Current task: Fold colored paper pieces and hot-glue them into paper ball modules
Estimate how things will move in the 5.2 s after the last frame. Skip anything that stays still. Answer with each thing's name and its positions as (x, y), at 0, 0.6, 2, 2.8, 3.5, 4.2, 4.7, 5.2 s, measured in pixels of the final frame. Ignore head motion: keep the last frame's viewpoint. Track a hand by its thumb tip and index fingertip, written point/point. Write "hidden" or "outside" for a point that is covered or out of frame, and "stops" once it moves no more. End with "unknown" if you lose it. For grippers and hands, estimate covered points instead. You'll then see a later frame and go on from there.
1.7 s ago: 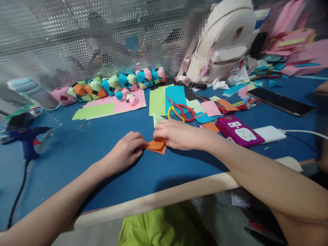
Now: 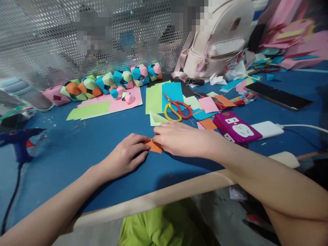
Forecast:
orange folded paper square: (155, 146) (155, 146) (156, 141) (153, 140) (137, 134) (136, 138) (139, 138) (140, 140)
left hand: (146, 152)/(152, 150) (147, 152)/(154, 149) (144, 151)/(139, 154) (148, 145)/(151, 138) (136, 132)/(137, 127) (136, 136)/(137, 128) (135, 137)/(136, 129) (131, 134)/(138, 125)
right hand: (162, 144)/(161, 146) (160, 145)/(161, 147) (166, 145)/(172, 140) (158, 142)/(161, 139) (146, 126)/(147, 131) (138, 131)/(142, 133) (137, 129)/(140, 129) (137, 129)/(142, 128)

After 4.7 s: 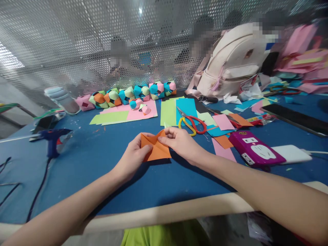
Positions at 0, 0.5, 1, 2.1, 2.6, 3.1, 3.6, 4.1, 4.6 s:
orange folded paper square: (156, 147) (157, 148) (159, 149) (154, 148) (155, 150) (154, 153) stops
left hand: (154, 145)/(154, 138) (150, 142)/(156, 135) (157, 142)/(155, 150) (154, 142)/(155, 145) stops
right hand: (156, 138)/(158, 139) (157, 138)/(160, 138) (157, 139)/(159, 143) (159, 143)/(155, 143) (158, 142)/(158, 145) (159, 143)/(157, 147) (159, 145)/(155, 144) (164, 142)/(152, 143) (160, 146)/(157, 146)

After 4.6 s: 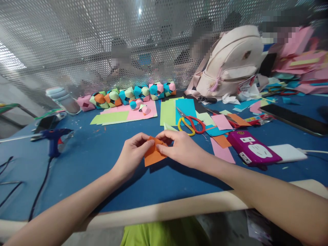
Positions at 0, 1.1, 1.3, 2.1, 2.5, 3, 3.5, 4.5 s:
left hand: (156, 140)/(153, 145) (156, 146)/(153, 146) (156, 145)/(153, 147) (153, 145)/(154, 146) (151, 148)/(154, 146) (157, 150)/(153, 148) stops
right hand: (159, 145)/(156, 145) (161, 145)/(155, 146) (161, 145)/(160, 147) (162, 144)/(152, 145) (161, 145)/(153, 149) (160, 149)/(150, 152) (159, 147)/(152, 149) (159, 145)/(153, 148)

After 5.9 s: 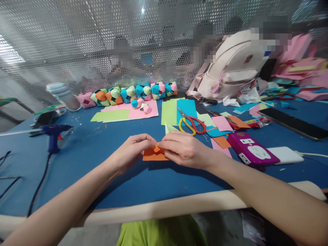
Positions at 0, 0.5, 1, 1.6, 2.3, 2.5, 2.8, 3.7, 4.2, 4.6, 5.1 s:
orange folded paper square: (155, 153) (156, 153) (158, 151) (158, 149) (158, 149) (158, 149) (159, 149) (158, 149) (158, 149) (159, 149) (156, 146)
right hand: (163, 148)/(158, 150) (161, 147)/(156, 148) (161, 144)/(160, 147) (160, 145)/(161, 148) (160, 145)/(160, 147) (160, 144)/(162, 149) (161, 141)/(161, 148) (160, 143)/(160, 148) (161, 143)/(158, 149) (161, 143)/(159, 149) (159, 145)/(157, 144)

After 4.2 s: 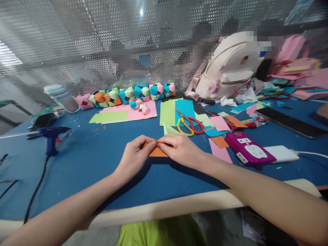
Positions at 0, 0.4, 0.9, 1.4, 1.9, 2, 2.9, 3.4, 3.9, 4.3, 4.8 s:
left hand: (156, 142)/(157, 146) (155, 143)/(158, 143) (151, 145)/(151, 147) (157, 142)/(158, 142) (157, 143)/(157, 138) (155, 148)/(158, 137) (157, 140)/(155, 143) (159, 141)/(155, 145) (157, 147)/(154, 145) (157, 149)/(155, 148) (160, 147)/(154, 147)
right hand: (159, 144)/(157, 150) (160, 144)/(158, 149) (157, 146)/(156, 145) (161, 142)/(158, 146) (163, 136)/(161, 141) (162, 136)/(160, 141) (161, 141)/(156, 142) (160, 139)/(157, 141) (161, 140)/(158, 145) (162, 146)/(157, 148) (160, 142)/(152, 141)

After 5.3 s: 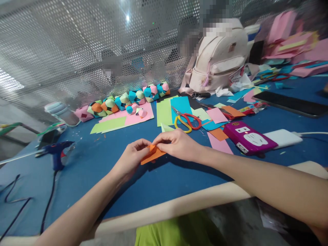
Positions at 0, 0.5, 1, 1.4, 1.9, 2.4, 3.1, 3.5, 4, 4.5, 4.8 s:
orange folded paper square: (153, 154) (153, 154) (154, 154) (155, 154) (154, 150) (155, 149) (155, 162) (155, 162) (154, 160) (155, 152) (155, 147)
left hand: (156, 148)/(154, 148) (156, 147)/(153, 148) (154, 146)/(151, 150) (154, 147)/(152, 151) (150, 146)/(153, 146) (151, 147)/(153, 146) (151, 156)/(152, 156) (152, 153)/(154, 157) (151, 152)/(152, 157) (150, 149)/(149, 152) (150, 147)/(146, 148)
right hand: (161, 145)/(151, 148) (158, 145)/(150, 147) (158, 144)/(154, 148) (158, 143)/(155, 149) (159, 142)/(156, 146) (157, 141)/(155, 145) (154, 152)/(157, 157) (155, 150)/(155, 154) (156, 149)/(154, 152) (153, 149)/(149, 141) (157, 143)/(152, 139)

